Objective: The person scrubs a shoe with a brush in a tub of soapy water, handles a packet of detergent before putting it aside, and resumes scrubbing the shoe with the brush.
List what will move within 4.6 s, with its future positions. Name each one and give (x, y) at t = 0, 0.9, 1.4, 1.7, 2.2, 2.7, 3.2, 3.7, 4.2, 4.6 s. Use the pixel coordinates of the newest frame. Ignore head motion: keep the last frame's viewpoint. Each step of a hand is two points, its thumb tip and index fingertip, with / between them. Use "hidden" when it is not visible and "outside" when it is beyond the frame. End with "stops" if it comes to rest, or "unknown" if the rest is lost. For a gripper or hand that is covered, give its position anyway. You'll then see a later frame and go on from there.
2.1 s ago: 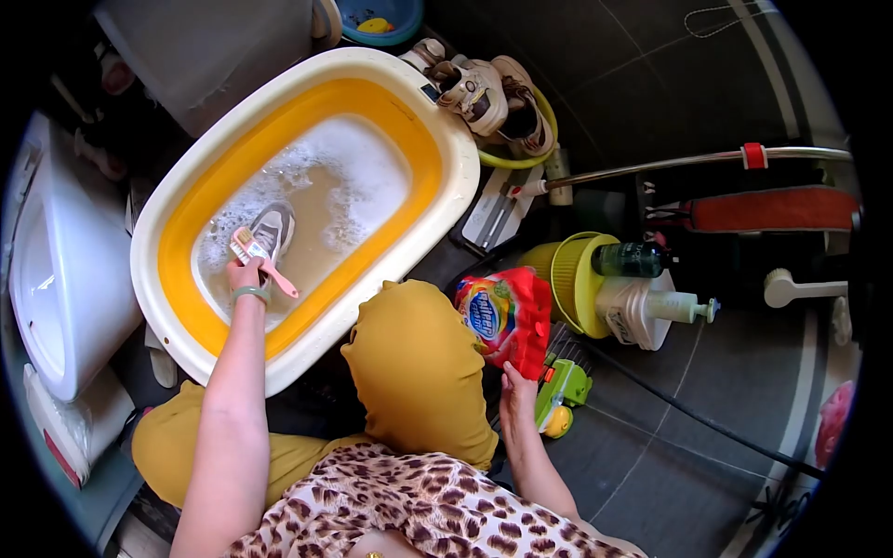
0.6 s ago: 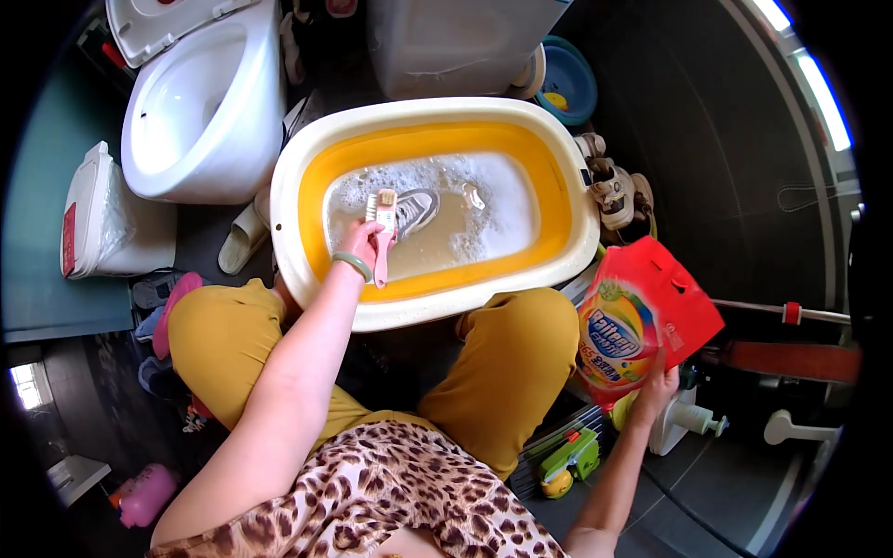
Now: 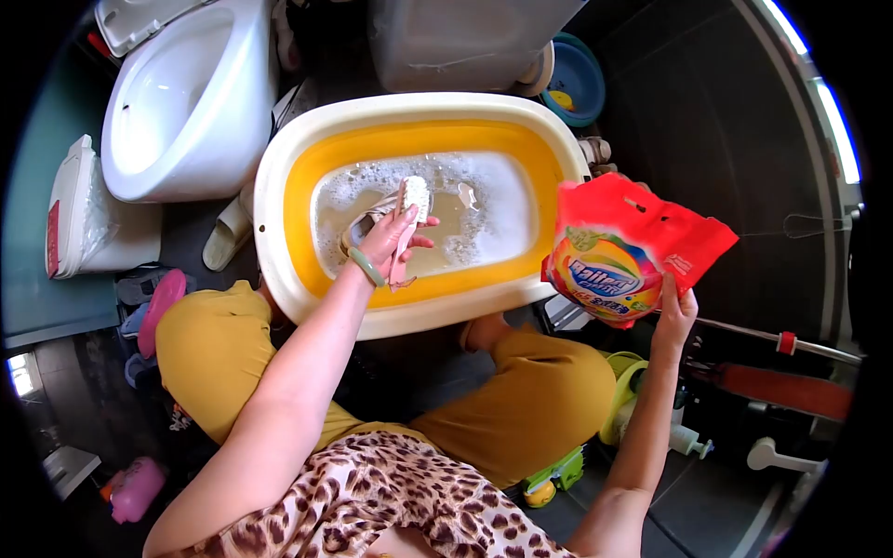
pink scrubbing brush: (407, 223) (452, 243) (475, 230) (472, 234) (477, 229) (481, 230) (481, 227) (475, 218) (488, 217) (487, 219)
red detergent packet: (628, 254) (563, 265) (551, 236) (546, 232) (553, 230) (553, 230) (557, 235) (559, 235) (545, 224) (546, 228)
left hand: (404, 184)/(411, 181) (433, 204)/(448, 205) (459, 207)/(468, 215) (453, 211)/(461, 215) (457, 210)/(465, 216) (459, 210)/(468, 216) (458, 208)/(468, 213) (467, 205)/(471, 209) (488, 217)/(478, 203) (488, 217)/(481, 205)
right hand: (658, 255)/(650, 256) (584, 243)/(584, 237) (565, 204)/(565, 202) (558, 193)/(561, 194) (562, 189)/(565, 192) (560, 190)/(562, 193) (562, 198)/(564, 202) (559, 201)/(562, 202) (533, 209)/(546, 169) (510, 240)/(512, 205)

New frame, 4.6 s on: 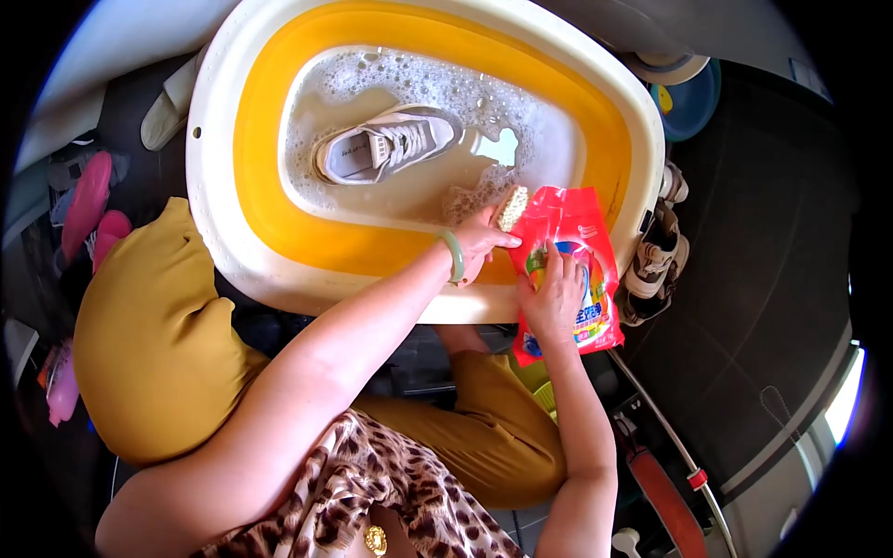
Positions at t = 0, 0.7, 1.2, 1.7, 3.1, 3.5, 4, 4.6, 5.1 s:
left hand: (510, 221)/(508, 192) (494, 190)/(498, 196) (495, 192)/(496, 199) (515, 223)/(509, 196) (508, 194)/(510, 198) (505, 192)/(512, 196) (508, 191)/(511, 195) (504, 188)/(508, 190) (499, 194)/(504, 197)
right hand: (518, 256)/(544, 220) (521, 249)/(532, 224) (524, 250)/(530, 231) (541, 257)/(549, 240) (585, 264)/(585, 262) stops

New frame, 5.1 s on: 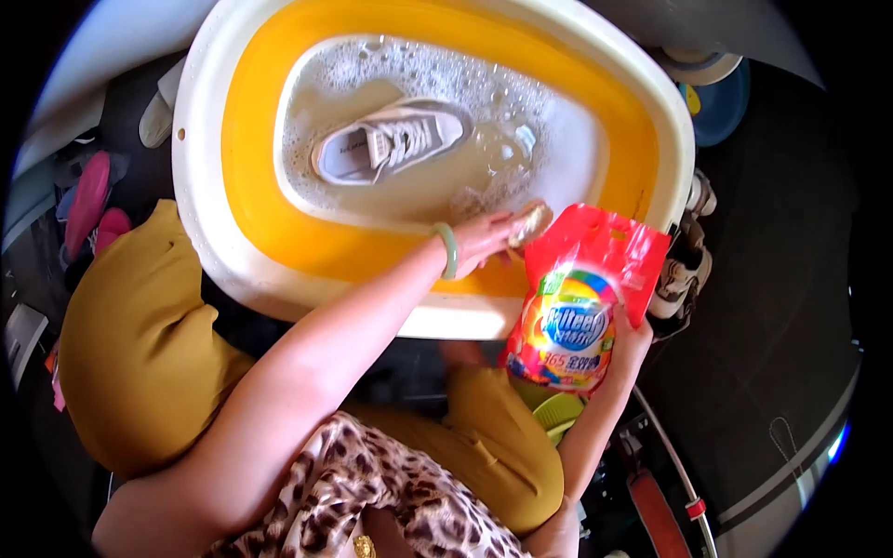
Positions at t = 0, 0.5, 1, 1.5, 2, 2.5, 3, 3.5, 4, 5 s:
pink scrubbing brush: (522, 230) (521, 224) (520, 230) (518, 232) (516, 228) (521, 232) (514, 231) (515, 233) (493, 232) (403, 175)
red detergent packet: (585, 299) (584, 300) (577, 300) (577, 297) (576, 299) (579, 299) (581, 300) (579, 299) (585, 327) (502, 370)
left hand: (510, 202)/(517, 205) (512, 196)/(517, 199) (517, 197)/(522, 201) (513, 191)/(516, 191) (514, 205)/(515, 205) (515, 203)/(518, 206) (505, 211)/(508, 212) (508, 194)/(508, 195) (495, 192)/(503, 198) (402, 105)/(438, 120)
right hand: (607, 284)/(607, 281) (607, 286)/(605, 282) (597, 282)/(598, 280) (602, 274)/(601, 274) (598, 282)/(597, 281) (601, 282)/(598, 281) (602, 287)/(600, 282) (601, 283)/(601, 280) (599, 331)/(596, 329) (545, 318)/(537, 314)

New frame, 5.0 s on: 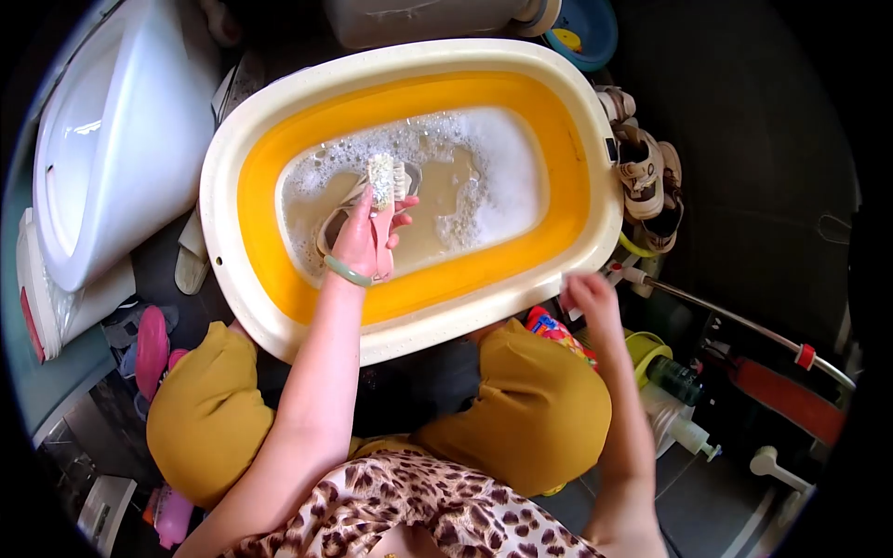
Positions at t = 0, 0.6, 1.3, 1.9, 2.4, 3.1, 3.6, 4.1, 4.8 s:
grey and white sneaker: (366, 206) (366, 206) (381, 197) (360, 191) (360, 191) (373, 202) (378, 197) (382, 199) (387, 196)
pink scrubbing brush: (382, 208) (348, 180) (343, 184) (395, 187) (423, 166) (404, 187) (402, 184) (408, 172) (417, 170)
left hand: (355, 162)/(385, 161) (315, 145)/(348, 139) (308, 148)/(342, 143) (362, 152)/(392, 147) (360, 150)/(390, 142) (344, 165)/(357, 159) (334, 167)/(361, 162) stops
right hand: (560, 261)/(553, 262) (445, 160)/(438, 156) (404, 147)/(400, 144) (394, 193)/(389, 198) (425, 177)/(414, 177) (414, 193)/(404, 167) (405, 199)/(390, 172) (409, 178)/(400, 156) (424, 178)/(411, 156)

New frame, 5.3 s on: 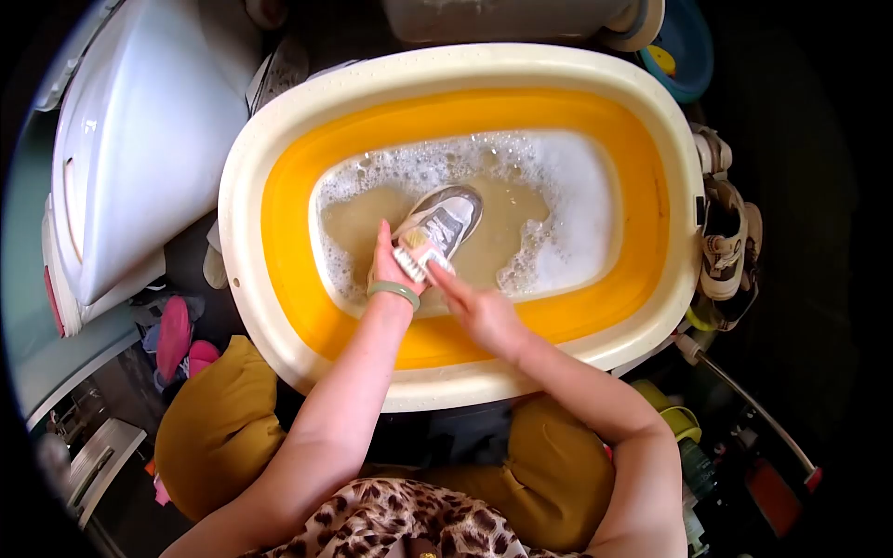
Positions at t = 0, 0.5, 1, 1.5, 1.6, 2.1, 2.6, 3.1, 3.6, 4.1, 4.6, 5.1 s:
grey and white sneaker: (436, 233) (438, 233) (437, 233) (415, 224) (413, 222) (422, 226) (414, 238) (424, 227) (422, 235) (431, 228) (440, 234) (437, 235)
pink scrubbing brush: (431, 265) (454, 241) (472, 208) (519, 248) (512, 249) (534, 230) (461, 221) (425, 253) (473, 217) (463, 226) (410, 255) (420, 253)
right hand: (439, 271)/(425, 241) (467, 257)/(449, 229) (478, 221)/(461, 191) (533, 251)/(513, 231) (527, 254)/(506, 237) (547, 237)/(528, 212) (470, 232)/(460, 199) (428, 268)/(414, 237) (479, 237)/(465, 211) (468, 242)/(461, 209) (429, 276)/(409, 248) (436, 265)/(414, 239)

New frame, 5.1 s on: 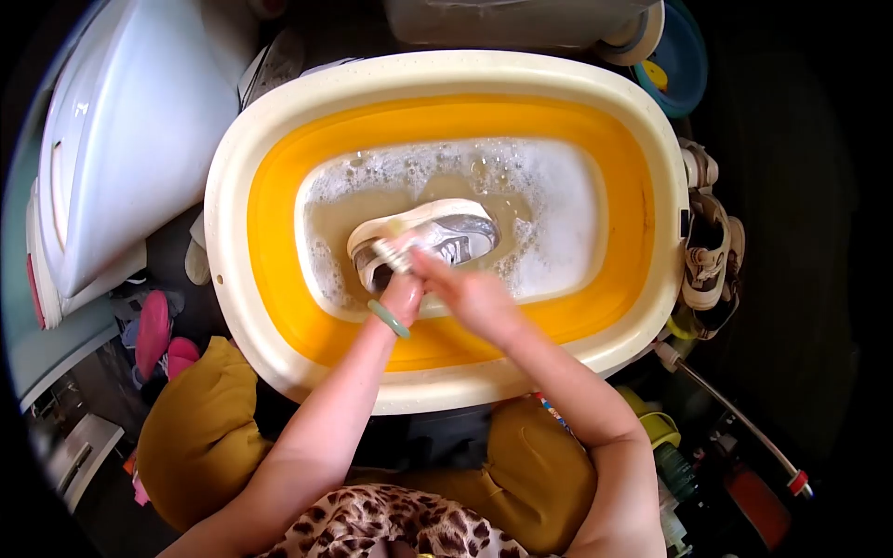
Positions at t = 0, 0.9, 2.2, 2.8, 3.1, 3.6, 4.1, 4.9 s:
pink scrubbing brush: (407, 255) (462, 205) (441, 246) (455, 227) (434, 264) (464, 235) (475, 207) (479, 225)
left hand: (426, 241)/(424, 217) (404, 202)/(418, 190) (381, 201)/(415, 187) (380, 203)/(421, 191) (372, 206)/(412, 197) (379, 205)/(421, 194) (379, 203)/(420, 191) (370, 201)/(416, 191)
right hand: (423, 268)/(402, 242) (462, 215)/(455, 189) (441, 253)/(436, 221) (468, 253)/(455, 224) (444, 273)/(433, 241) (478, 255)/(462, 226) (484, 223)/(469, 194) (481, 248)/(466, 219)

